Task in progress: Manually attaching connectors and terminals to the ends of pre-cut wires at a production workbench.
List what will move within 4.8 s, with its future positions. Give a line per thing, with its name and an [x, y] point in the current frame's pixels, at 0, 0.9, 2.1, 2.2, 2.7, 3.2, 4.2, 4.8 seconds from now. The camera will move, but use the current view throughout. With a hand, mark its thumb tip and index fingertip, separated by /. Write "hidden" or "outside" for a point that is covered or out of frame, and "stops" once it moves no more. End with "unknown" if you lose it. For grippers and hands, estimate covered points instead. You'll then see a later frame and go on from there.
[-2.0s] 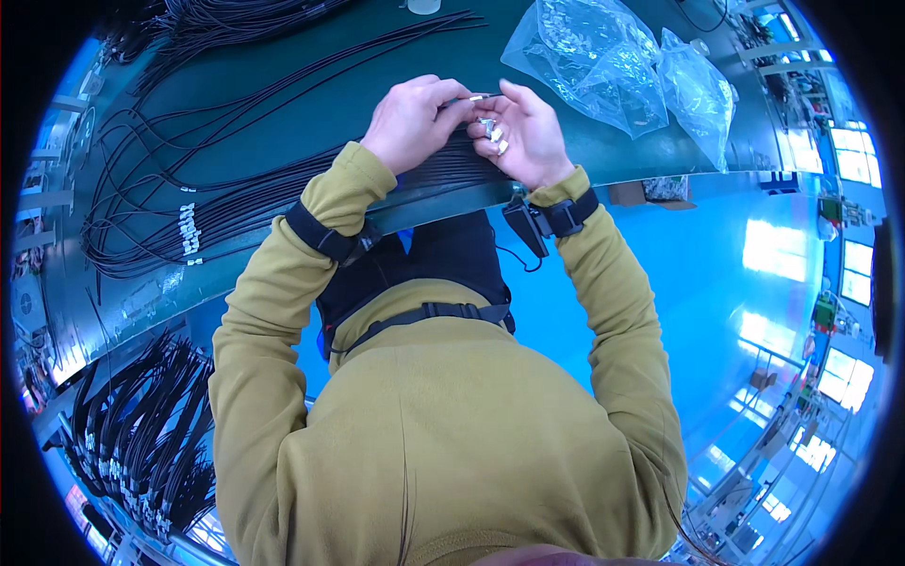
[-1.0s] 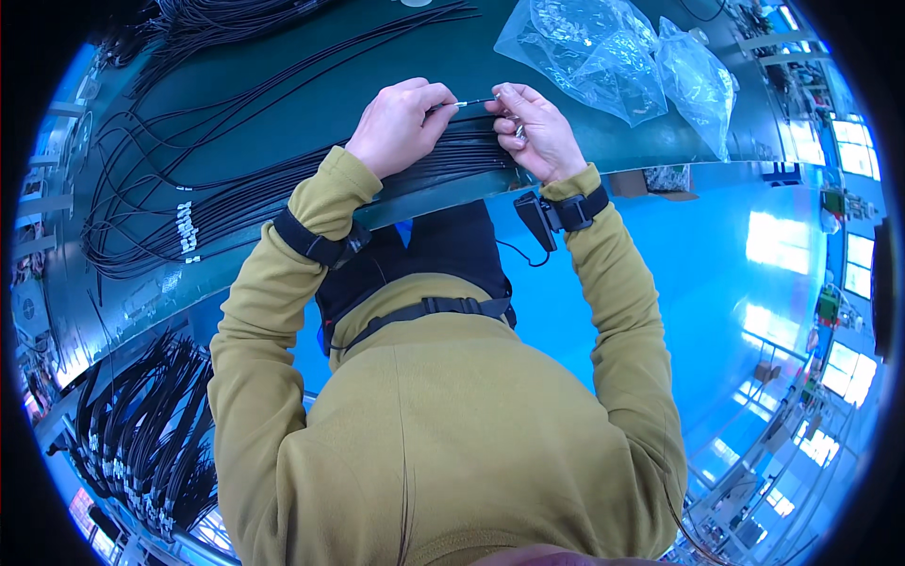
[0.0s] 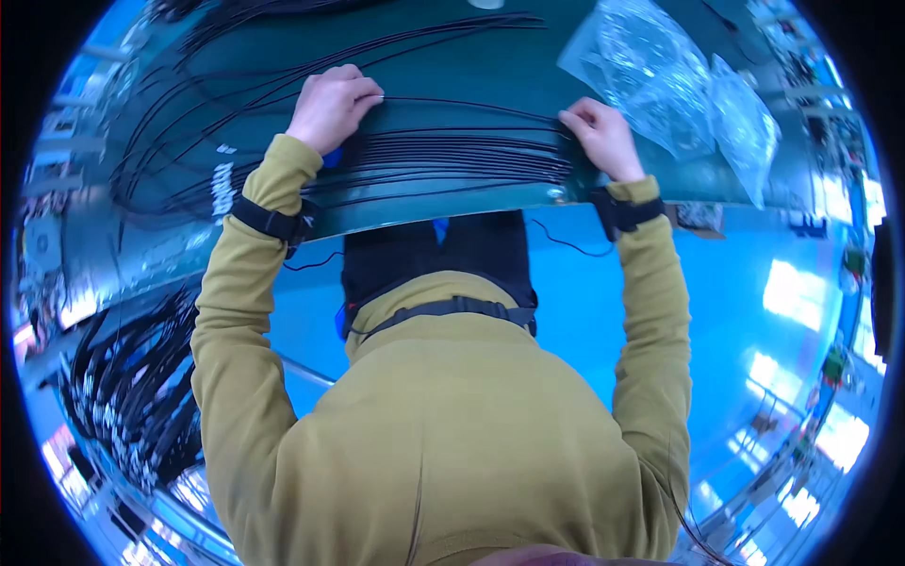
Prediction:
black pre-cut wire: hidden [241, 111] [318, 111] [319, 112] [315, 115] [320, 124] [316, 129] [313, 127]
left hand: [377, 97]/[376, 94] [340, 94]/[333, 88] [504, 99]/[503, 93] [505, 100]/[504, 94] [504, 100]/[503, 94] [530, 96]/[529, 88] [532, 109]/[536, 95] [513, 106]/[510, 99]
right hand: [563, 115]/[570, 118] [586, 120]/[575, 112] [574, 92]/[568, 99] [572, 92]/[568, 100] [568, 87]/[565, 99] [567, 103]/[551, 99] [542, 97]/[537, 91] [551, 98]/[549, 102]

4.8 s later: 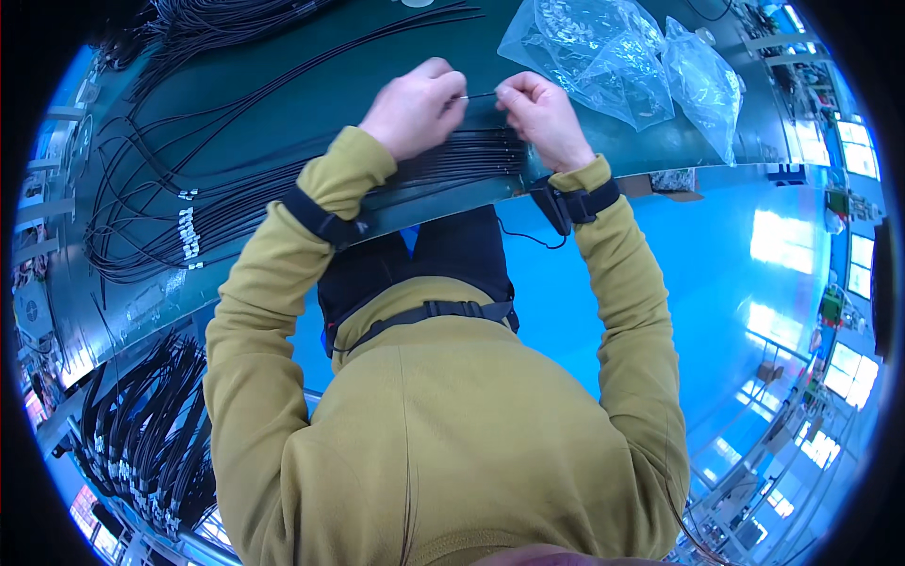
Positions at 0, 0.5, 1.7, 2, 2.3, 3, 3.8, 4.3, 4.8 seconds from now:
black pre-cut wire: [262, 160] [215, 159] hidden hidden hidden hidden hidden hidden hidden
black pre-cut wire: hidden hidden [229, 147] [223, 160] [223, 160] [272, 137] [278, 140] stops
black pre-cut wire: hidden hidden hidden [212, 110] [253, 126] [283, 119] stops
handful of small metal connectors: hidden hidden [513, 111] [513, 110] [528, 96] [535, 105] hidden hidden hidden
left hand: [457, 103]/[453, 96] [210, 161]/[209, 157] [292, 114]/[291, 98] [376, 58]/[380, 38] [419, 71]/[420, 58] [471, 91]/[472, 85] [491, 89]/[490, 82] [490, 94]/[488, 90] [485, 98]/[481, 94]
right hand: [496, 88]/[495, 92] [519, 108]/[522, 111] [521, 89]/[505, 98] [509, 82]/[496, 88] [535, 86]/[527, 85] [528, 92]/[515, 85] [545, 85]/[522, 78] [544, 97]/[528, 86] [538, 84]/[527, 94]

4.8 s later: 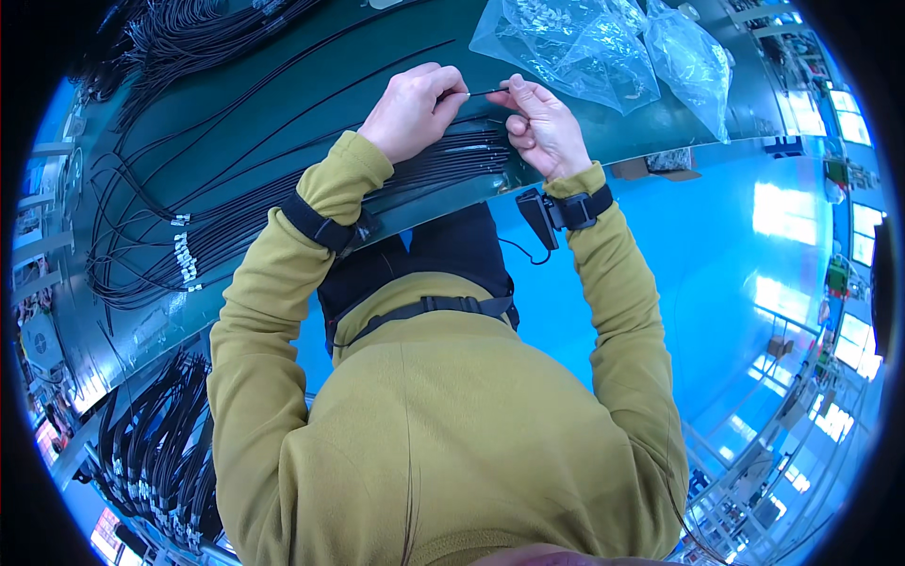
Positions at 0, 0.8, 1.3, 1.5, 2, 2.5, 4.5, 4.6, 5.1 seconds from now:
black pre-cut wire: [269, 136] [269, 136] [269, 136] [269, 136] [269, 136] [269, 136] [247, 161] [248, 160] [250, 174]
handful of small metal connectors: hidden hidden hidden hidden hidden hidden [566, 20] [567, 23] [508, 110]
left hand: [462, 96]/[458, 93] [451, 102]/[450, 96] [450, 107]/[450, 105] [447, 107]/[447, 105] [446, 111]/[444, 107] [466, 105]/[466, 95] [402, 79]/[403, 68] [407, 81]/[408, 70] [433, 99]/[436, 91]
right hand: [515, 76]/[506, 87] [510, 77]/[500, 95] [488, 98]/[497, 114] [478, 94]/[485, 116] [460, 85]/[496, 112] [479, 91]/[485, 104] [553, 4]/[551, 5] [556, 8]/[550, 9] [507, 84]/[497, 79]

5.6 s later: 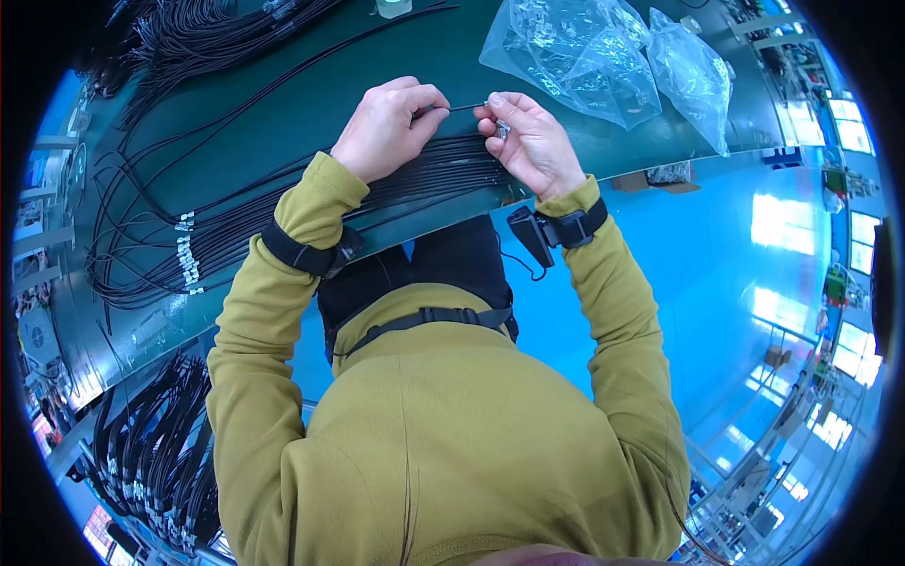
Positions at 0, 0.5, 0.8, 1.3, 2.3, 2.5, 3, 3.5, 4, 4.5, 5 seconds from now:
black pre-cut wire: [254, 183] [256, 185] [258, 181] [258, 186] [250, 189] [252, 188] [249, 178] [187, 200] [190, 211] [209, 214] hidden
left hand: [441, 113]/[443, 104] [448, 115]/[445, 107] [447, 115]/[442, 113] [444, 126]/[438, 123] [439, 129]/[435, 124] [443, 128]/[444, 119] [407, 115]/[404, 110] [205, 187]/[206, 183] [198, 202]/[198, 196] [199, 212]/[198, 208] [242, 123]/[243, 116]
right hand: [497, 95]/[491, 100] [481, 96]/[468, 108] [494, 106]/[480, 103] [467, 124]/[487, 116] [473, 103]/[472, 127] [450, 108]/[458, 134] [482, 96]/[486, 104] [499, 116]/[506, 118] [504, 132]/[513, 134] [503, 145]/[512, 145] [504, 143]/[511, 144]

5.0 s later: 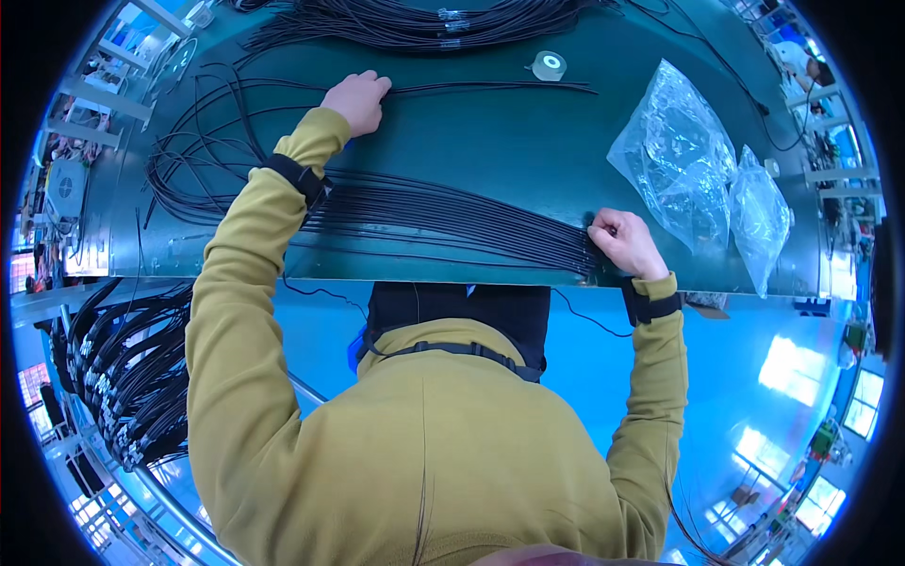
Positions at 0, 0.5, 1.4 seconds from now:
black pre-cut wire: [304, 108] [347, 146] [394, 176]
left hand: [372, 106]/[376, 101] [518, 134]/[515, 118] [570, 195]/[566, 190]
right hand: [594, 230]/[598, 233] [607, 217]/[598, 215] [619, 185]/[607, 195]

